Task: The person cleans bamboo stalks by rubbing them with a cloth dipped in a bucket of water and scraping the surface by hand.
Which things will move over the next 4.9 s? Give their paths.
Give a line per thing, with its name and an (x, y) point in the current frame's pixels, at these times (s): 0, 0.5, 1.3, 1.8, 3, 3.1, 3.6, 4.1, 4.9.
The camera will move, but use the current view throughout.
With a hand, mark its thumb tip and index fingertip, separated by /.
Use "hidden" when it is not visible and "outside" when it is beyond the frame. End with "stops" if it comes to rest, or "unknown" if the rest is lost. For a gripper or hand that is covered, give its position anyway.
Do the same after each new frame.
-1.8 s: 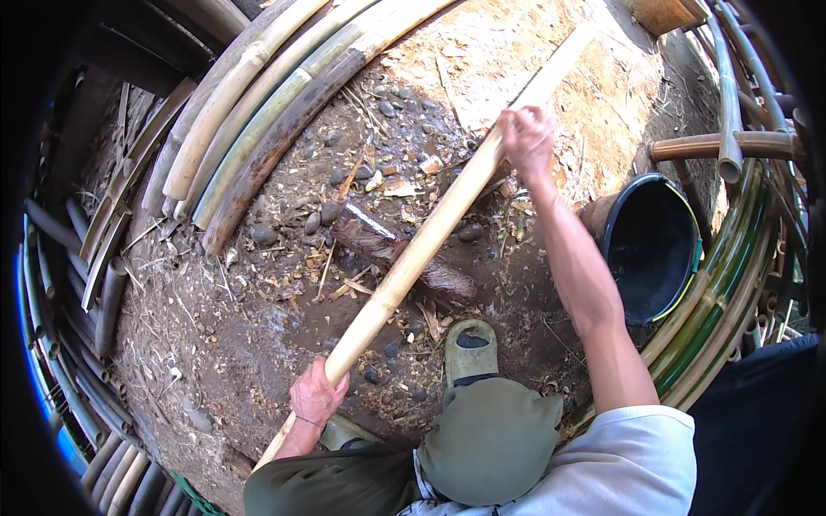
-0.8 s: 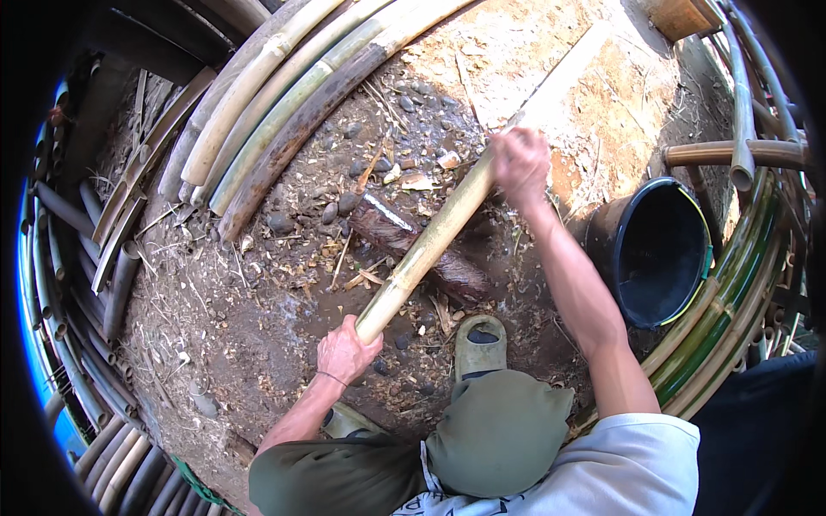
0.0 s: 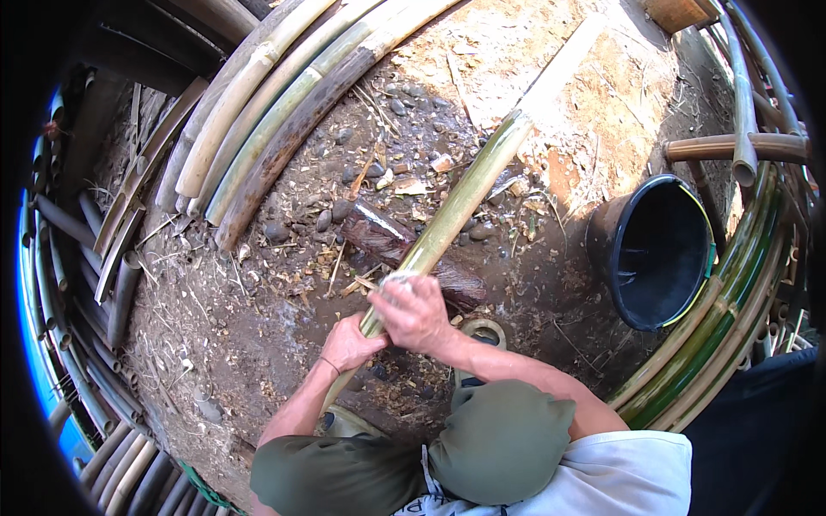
yellow-green bamboo pole: (426, 252) (428, 251) (427, 257) (420, 267) (448, 236) (450, 244) (456, 232) (405, 286) (391, 285)
scrubbing cloth: (398, 280) (402, 274) (521, 113) (510, 124) (422, 253) (517, 140) (549, 107) (544, 284) (651, 246)
left hand: (393, 336)/(376, 331) (386, 335)/(382, 324) (401, 326)/(379, 322) (387, 321)/(388, 334) (389, 340)/(372, 316) (389, 338)/(372, 313) (387, 336)/(370, 308) (299, 430)/(281, 414) (331, 396)/(316, 375)
right hand: (395, 284)/(391, 277) (393, 286)/(387, 274) (499, 132)/(499, 134) (485, 155)/(482, 153) (435, 243)/(430, 237) (495, 163)/(490, 161) (533, 116)/(529, 114) (546, 272)/(538, 261) (677, 226)/(657, 212)

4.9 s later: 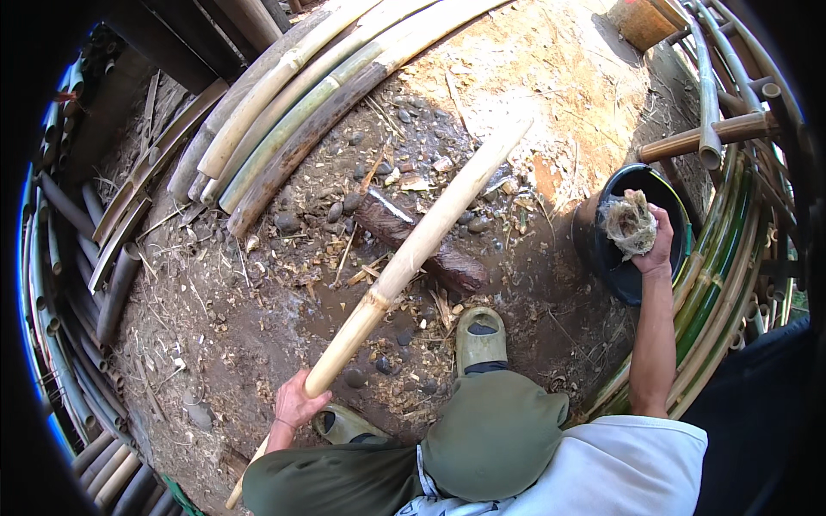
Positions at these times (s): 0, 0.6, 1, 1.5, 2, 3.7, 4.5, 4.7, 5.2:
yellow-green bamboo pole: (390, 284) (387, 304) (409, 267) (426, 250) (415, 263) (412, 270) (403, 282) (412, 272) (423, 254)
scrubbing cloth: (629, 224) (403, 253) (397, 279) (407, 259) hidden (388, 284) (501, 117) (383, 291) hidden
left hand: (330, 395)/(314, 375) (347, 376)/(328, 362) (360, 366)/(335, 332) (385, 331)/(364, 314) (383, 337)/(370, 316) (387, 336)/(376, 322) (387, 329)/(363, 312) (380, 341)/(363, 327) (375, 342)/(358, 329)
right hand: (650, 204)/(630, 194) (404, 247)/(409, 249) (393, 268)/(397, 267) (415, 237)/(416, 235) (443, 187)/(447, 186) (390, 272)/(392, 269) (492, 119)/(495, 118) (373, 303)/(372, 297) (389, 279)/(389, 274)

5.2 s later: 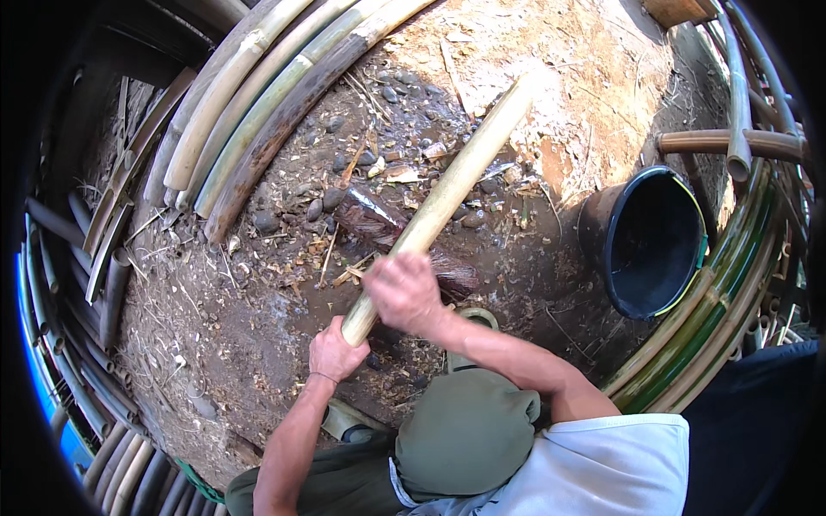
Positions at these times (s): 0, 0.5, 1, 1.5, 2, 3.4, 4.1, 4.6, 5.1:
yellow-green bamboo pole: (413, 245) (415, 243) (429, 221) (429, 226) (439, 210) (448, 221) (274, 128) hidden outside
scrubbing cloth: hidden hidden hidden hidden hidden (539, 78) (587, 164) (615, 242) (615, 242)
left hand: (364, 340)/(347, 325) (367, 339)/(342, 320) (375, 331)/(344, 288) (374, 326)/(373, 314) (374, 315)/(359, 297) (388, 313)/(368, 289) (202, 228)/(194, 183) outside unknown
right hand: (372, 286)/(372, 280) (373, 281)/(376, 278) (385, 252)/(387, 253) (379, 260)/(381, 261) (383, 243)/(388, 246) (544, 69)/(544, 71) (630, 301)/(687, 262) outside outside

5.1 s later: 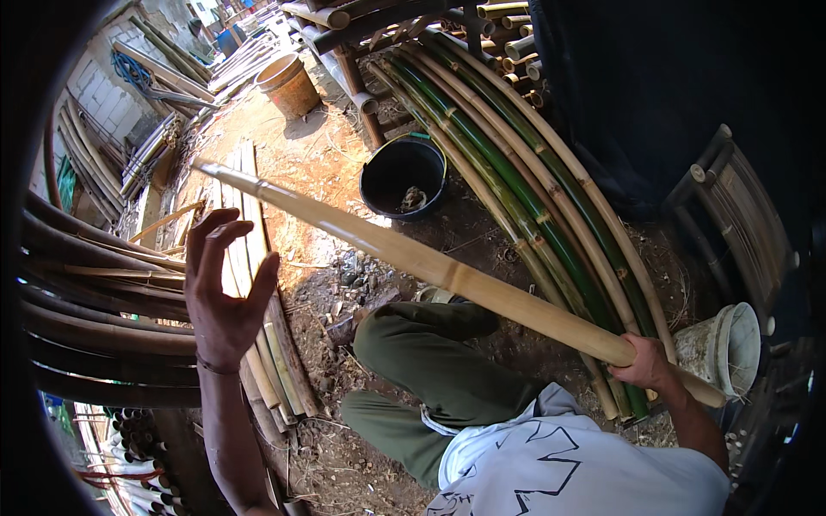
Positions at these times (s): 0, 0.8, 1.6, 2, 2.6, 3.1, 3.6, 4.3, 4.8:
yellow-green bamboo pole: (452, 275) (558, 163) (423, 123) stops
pale cream and green bamboo pole: (256, 368) (256, 368) (219, 290) (278, 288) (336, 272) (331, 277) (335, 269) (348, 282) (343, 282)
scrubbing cloth: (413, 199) (413, 199) (413, 199) (430, 194) (429, 193) (367, 239) (349, 293) (377, 330) (397, 357)
left hand: (267, 257)/(246, 224) (291, 403)/(288, 406) (281, 401)/(260, 404) (344, 350)/(336, 349) (417, 370)/(392, 371) (379, 343)/(396, 345) (377, 350)/(402, 349) (388, 353)/(398, 356) (389, 361)/(399, 353)
right hand: (611, 371)/(618, 345) (620, 261)/(626, 235) (441, 186)/(422, 166) (416, 197)/(426, 180) (425, 206)/(430, 194) (361, 220)/(356, 233) (345, 297)/(342, 292) (376, 335)/(367, 331) (400, 358)/(388, 356)

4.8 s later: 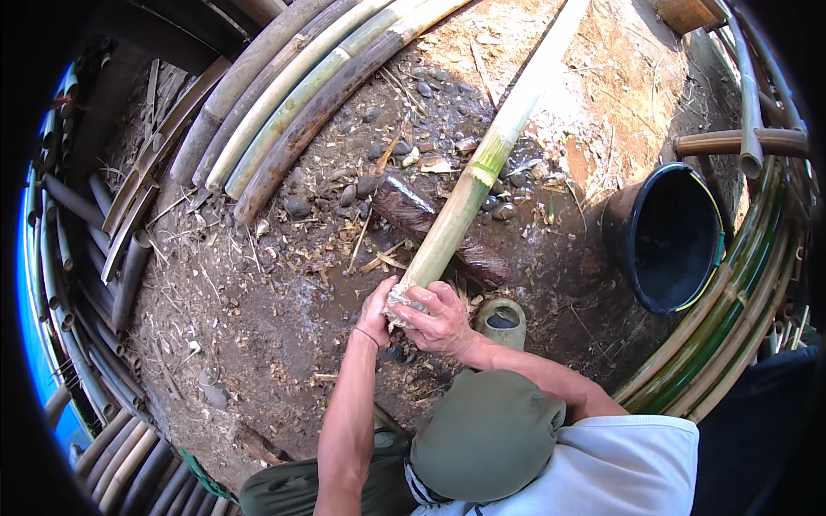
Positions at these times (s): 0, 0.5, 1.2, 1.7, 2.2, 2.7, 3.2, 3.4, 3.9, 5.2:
pale cream and green bamboo pole: (490, 157) (482, 166) (488, 160) (484, 164) (503, 150) (489, 186) (482, 199) (481, 195) (480, 192) (475, 192)
scrubbing cloth: (401, 306) (414, 274) (421, 254) (430, 226) (495, 143) (509, 118) (490, 159) (425, 246) (439, 220) (490, 125)
left hand: (389, 276)/(407, 278) (383, 278)/(413, 288) (415, 316)/(392, 291) (410, 331)/(413, 314) (423, 314)/(409, 290) (359, 393)/(342, 355) (386, 340)/(372, 319) (369, 374)/(362, 352) (376, 365)/(354, 336) (393, 351)/(379, 328)
right hand: (402, 322)/(397, 308) (415, 291)/(408, 277) (418, 268)/(415, 255) (431, 243)/(429, 225) (495, 146)/(500, 138) (504, 122)/(508, 111) (489, 168)/(489, 155) (431, 260)/(425, 248) (442, 229)/(438, 216) (490, 132)/(490, 125)

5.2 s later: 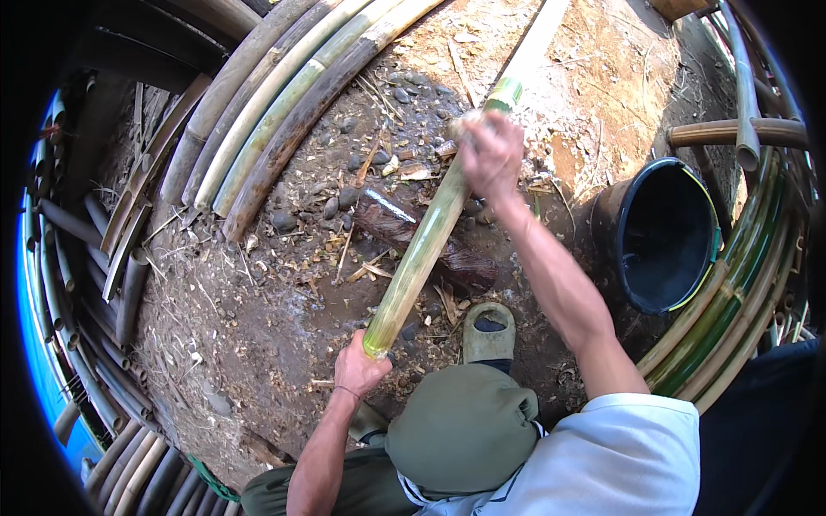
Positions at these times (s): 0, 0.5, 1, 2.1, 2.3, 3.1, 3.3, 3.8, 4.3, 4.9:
pale cream and green bamboo pole: (449, 200) (457, 194) (457, 194) (458, 196) (445, 208) (392, 310) (421, 260) (439, 241) (449, 214) (416, 265)
scrubbing cloth: (465, 126) (494, 90) (498, 91) (501, 90) (453, 168) (483, 178) (442, 212) (525, 118) (646, 241) (571, 241)
left hand: (382, 359)/(369, 337) (390, 357)/(379, 333) (400, 355)/(388, 337) (394, 369)/(388, 335) (426, 305)/(385, 263) (339, 396)/(324, 372) (355, 389)/(328, 352) (376, 343)/(360, 321) (350, 370)/(344, 351) (377, 350)/(355, 322)
right hand: (463, 135)/(464, 127) (487, 95)/(491, 83) (495, 93)/(497, 82) (492, 94)/(497, 85) (453, 185)/(450, 169) (485, 169)/(483, 150) (429, 217)/(427, 197) (511, 117)/(520, 109) (657, 218)/(658, 223) (590, 226)/(571, 199)

